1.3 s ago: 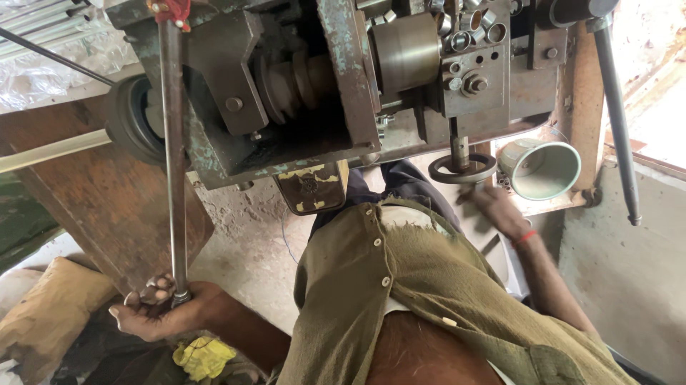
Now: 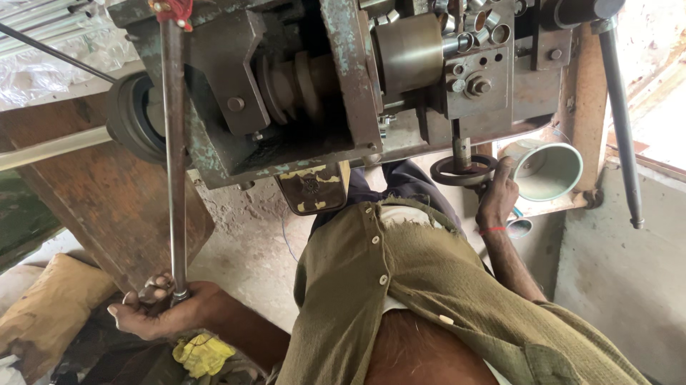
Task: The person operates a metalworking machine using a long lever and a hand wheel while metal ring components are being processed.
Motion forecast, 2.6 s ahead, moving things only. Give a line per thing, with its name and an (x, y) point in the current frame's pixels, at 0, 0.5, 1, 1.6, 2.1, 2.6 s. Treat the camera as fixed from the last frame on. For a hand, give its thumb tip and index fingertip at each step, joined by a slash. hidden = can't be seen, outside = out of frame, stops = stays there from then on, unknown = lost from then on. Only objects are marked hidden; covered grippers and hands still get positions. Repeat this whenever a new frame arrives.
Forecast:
left hand: (115, 316)/(132, 291) (113, 318)/(133, 295) (137, 312)/(114, 300) (139, 294)/(119, 302) (126, 311)/(114, 300) (111, 317)/(129, 293)
right hand: (512, 161)/(480, 167) (505, 160)/(480, 179) (482, 180)/(473, 186) (438, 187)/(436, 187) (473, 173)/(459, 180) (512, 159)/(480, 179)

